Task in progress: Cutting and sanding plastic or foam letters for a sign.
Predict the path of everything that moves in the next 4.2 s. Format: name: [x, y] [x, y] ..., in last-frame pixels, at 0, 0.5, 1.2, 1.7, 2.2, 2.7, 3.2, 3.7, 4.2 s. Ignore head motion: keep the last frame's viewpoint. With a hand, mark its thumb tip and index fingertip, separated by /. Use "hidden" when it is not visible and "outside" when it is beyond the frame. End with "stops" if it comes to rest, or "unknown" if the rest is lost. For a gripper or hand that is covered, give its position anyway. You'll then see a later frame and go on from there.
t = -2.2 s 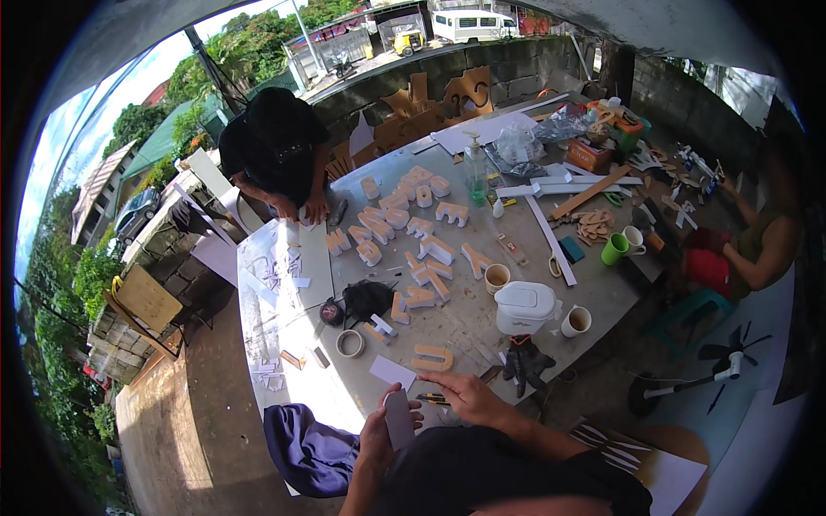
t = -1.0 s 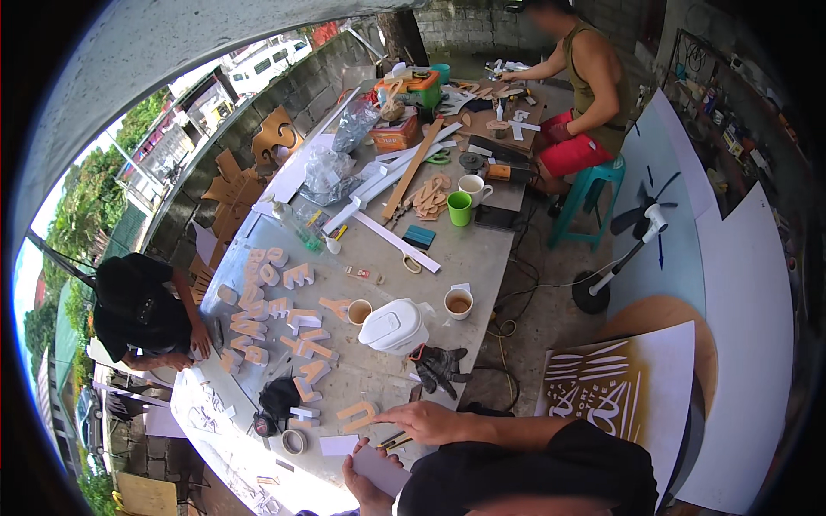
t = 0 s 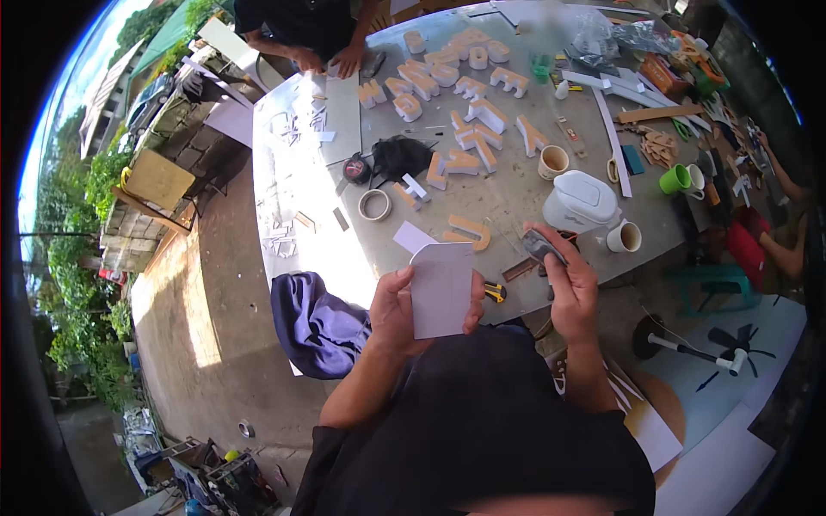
white foam board piece with rounded corner: [441, 290] [409, 301] [414, 308] [408, 312] [401, 318] [408, 294] [396, 317] [401, 300] hidden
dark sandpaper block: [542, 248] [508, 255] [410, 266] [414, 276] [479, 247] [408, 259] [400, 253] [400, 275] [403, 255]
left hand: [403, 260]/[471, 258] [371, 306]/[425, 260] [429, 327]/[446, 288] [433, 324]/[441, 273] [350, 301]/[436, 285] [387, 314]/[420, 265] [395, 331]/[416, 278] [393, 323]/[415, 273] [391, 320]/[413, 274]
right hand: [547, 255]/[534, 226] [521, 267]/[497, 230] [421, 325]/[388, 312] [431, 304]/[391, 288] [493, 254]/[465, 216] [434, 286]/[389, 269] [419, 303]/[380, 294] [415, 292]/[376, 279] [413, 293]/[376, 280]

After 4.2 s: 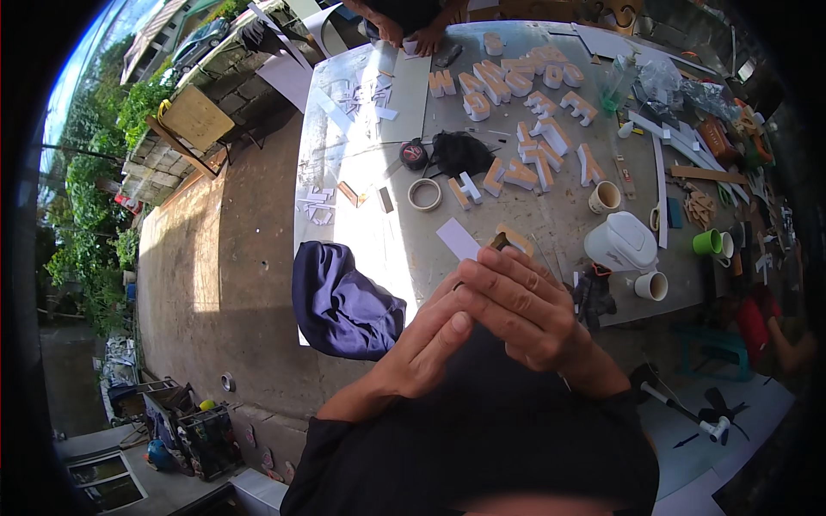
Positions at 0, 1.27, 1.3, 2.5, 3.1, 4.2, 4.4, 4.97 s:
white foam board piece with rounded corner: hidden [453, 291] [455, 291] [426, 299] [438, 301] [451, 296] [436, 301] [448, 313]
dark sandpaper block: [497, 254] [508, 252] [503, 251] [529, 232] [478, 257] [495, 222] [544, 220] [477, 291]
left hand: [464, 315]/[488, 273] [414, 331]/[462, 243] [417, 332]/[461, 246] [381, 326]/[456, 264] [399, 326]/[460, 252] [426, 338]/[462, 258] [379, 303]/[465, 252] [431, 337]/[454, 263]
right hand: [494, 294]/[466, 272] [523, 294]/[485, 272] [518, 298]/[475, 277] [530, 244]/[491, 208] [501, 300]/[449, 272] [507, 261]/[462, 243] [553, 239]/[524, 194] [479, 298]/[443, 272]

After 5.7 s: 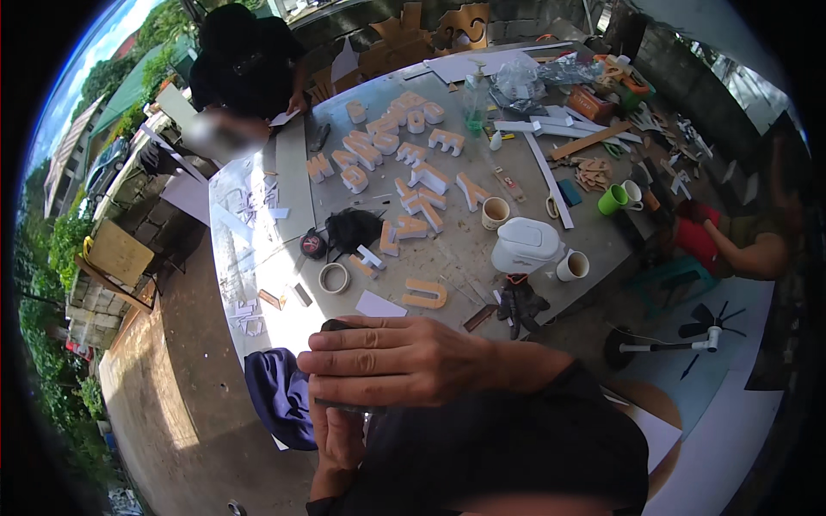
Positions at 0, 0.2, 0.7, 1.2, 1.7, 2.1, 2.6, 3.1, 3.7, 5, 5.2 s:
white foam board piece with rounded corner: hidden hidden hidden hidden hidden hidden [383, 368] [376, 369] [370, 378] [364, 364] [363, 364]
dark sandpaper block: [342, 361] [330, 365] [341, 351] [351, 339] [382, 340] [374, 352] [528, 299] [474, 331] [391, 351] [385, 360] [383, 357]
left hand: [318, 421]/[311, 354] [303, 403]/[295, 355] [337, 361]/[320, 317] [335, 368]/[321, 338] [286, 325]/[309, 291] [310, 327]/[342, 287] [325, 346]/[358, 286] [324, 380]/[393, 316] [390, 398]/[365, 326] [386, 400]/[363, 330] [387, 405]/[367, 335]
right hand: [360, 407]/[320, 397] [350, 404]/[311, 392] [346, 387]/[314, 381] [352, 379]/[320, 371] [375, 375]/[348, 362] [369, 382]/[343, 374] [522, 306]/[510, 269] [489, 326]/[464, 292] [395, 369]/[353, 359] [389, 401]/[356, 389] [387, 387]/[357, 373]

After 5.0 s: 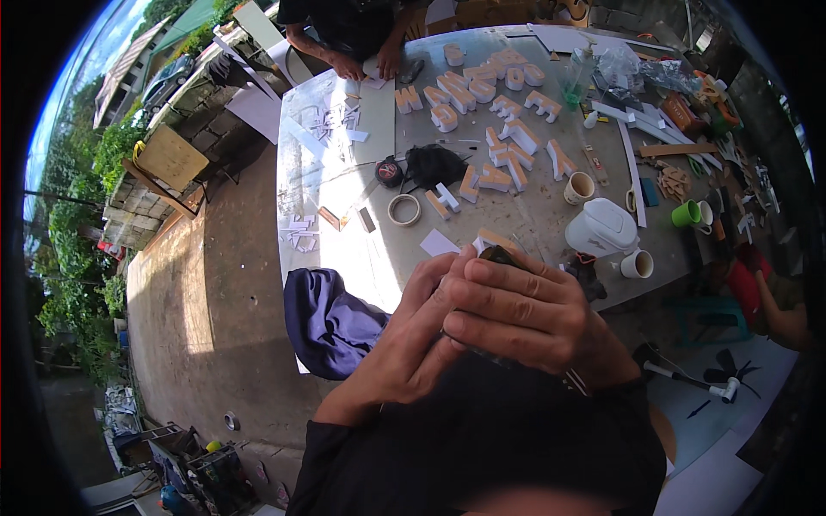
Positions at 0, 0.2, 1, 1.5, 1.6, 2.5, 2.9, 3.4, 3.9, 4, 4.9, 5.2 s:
white foam board piece with rounded corner: [461, 290] [462, 290] [442, 303] [439, 309] [447, 287] [438, 317] [441, 327] [443, 317] [449, 303] [444, 318] [443, 305] [444, 297]
dark sandpaper block: [490, 290] [488, 287] [572, 198] [547, 241] [530, 254] [483, 257] [491, 263] [486, 251] [484, 248] [481, 255] [478, 241] [478, 242]
left hand: [473, 335]/[470, 254] [473, 341]/[475, 260] [399, 325]/[470, 262] [375, 302]/[471, 260] [402, 308]/[465, 245] [459, 336]/[456, 256] [468, 336]/[476, 273] [466, 330]/[474, 273] [466, 330]/[467, 260] [466, 329]/[467, 258] [463, 322]/[468, 268] [462, 320]/[465, 259]
right hand: [479, 337]/[452, 315] [480, 321]/[457, 297] [569, 207]/[555, 156] [552, 251]/[532, 198] [536, 263]/[507, 215] [465, 310]/[437, 291] [471, 313]/[441, 301] [473, 299]/[441, 280] [474, 301]/[445, 284] [472, 307]/[442, 287] [468, 299]/[439, 284] [485, 266]/[448, 244]

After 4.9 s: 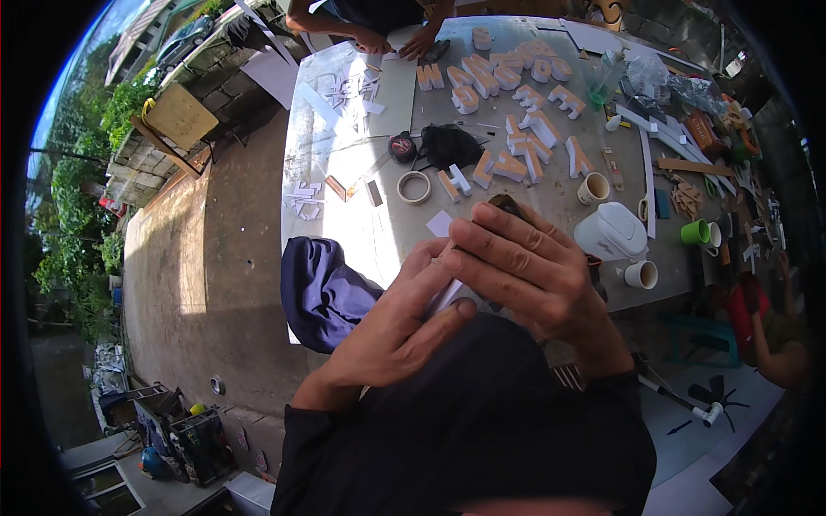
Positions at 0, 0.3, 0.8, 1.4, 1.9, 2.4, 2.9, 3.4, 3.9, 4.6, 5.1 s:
white foam board piece with rounded corner: [453, 292] [455, 284] [453, 302] [468, 258] [450, 293] [450, 295] [457, 272] [452, 263] [447, 256] [460, 278] [457, 301]
dark sandpaper block: [499, 228] [499, 229] [597, 206] [534, 263] [505, 234] [492, 235] [494, 217] [462, 230] [488, 214] [588, 206] [582, 214]
left hand: [472, 313]/[485, 256] [472, 311]/[482, 246] [392, 306]/[496, 291] [451, 304]/[474, 227] [454, 314]/[473, 246] [454, 310]/[477, 253] [457, 300]/[474, 244] [435, 289]/[457, 260] [431, 289]/[451, 242] [406, 290]/[501, 237] [392, 307]/[503, 256]
right hand: [480, 289]/[453, 269] [502, 256]/[468, 228] [594, 211]/[589, 162] [546, 263]/[509, 233] [489, 278]/[455, 260] [479, 284]/[450, 261] [484, 269]/[453, 249] [469, 272]/[437, 249] [484, 257]/[447, 242] [583, 213]/[584, 163] [583, 225]/[586, 183]

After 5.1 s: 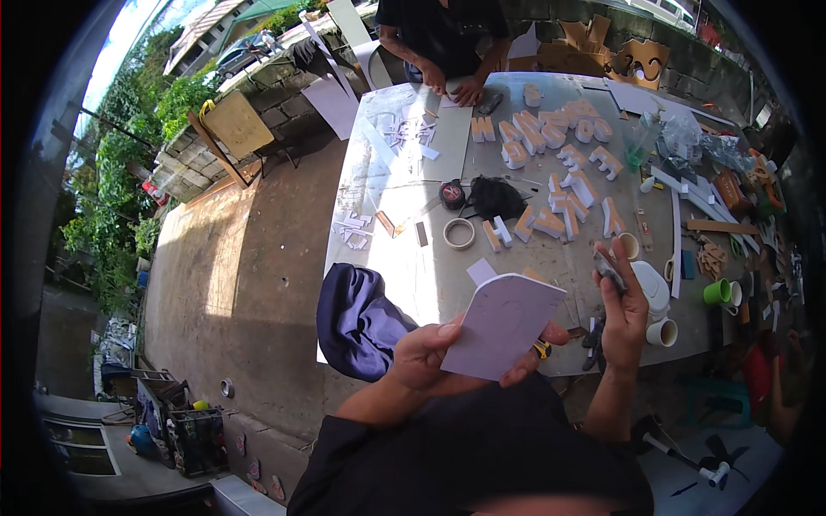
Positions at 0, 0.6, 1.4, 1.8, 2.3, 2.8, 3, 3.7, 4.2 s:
white foam board piece with rounded corner: [501, 326] [523, 308] [506, 327] [503, 322] [495, 327] [497, 319] [493, 313] [485, 318] [485, 301]
dark sandpaper block: [609, 268] [573, 290] [554, 290] [548, 286] [541, 284] [542, 282] [540, 267] [523, 285] [581, 257]
left hand: [449, 323]/[540, 295] [523, 341]/[532, 277] [511, 358]/[531, 295] [510, 352]/[530, 293] [511, 345]/[529, 275] [512, 338]/[531, 290] [512, 332]/[527, 281] [510, 330]/[526, 272] [451, 313]/[521, 278]
right hand: [609, 278]/[614, 241] [569, 317]/[548, 295] [529, 341]/[508, 324] [528, 329]/[509, 306] [528, 320]/[506, 299] [526, 318]/[505, 296] [525, 320]/[500, 301] [521, 313]/[501, 290] [586, 263]/[579, 227]

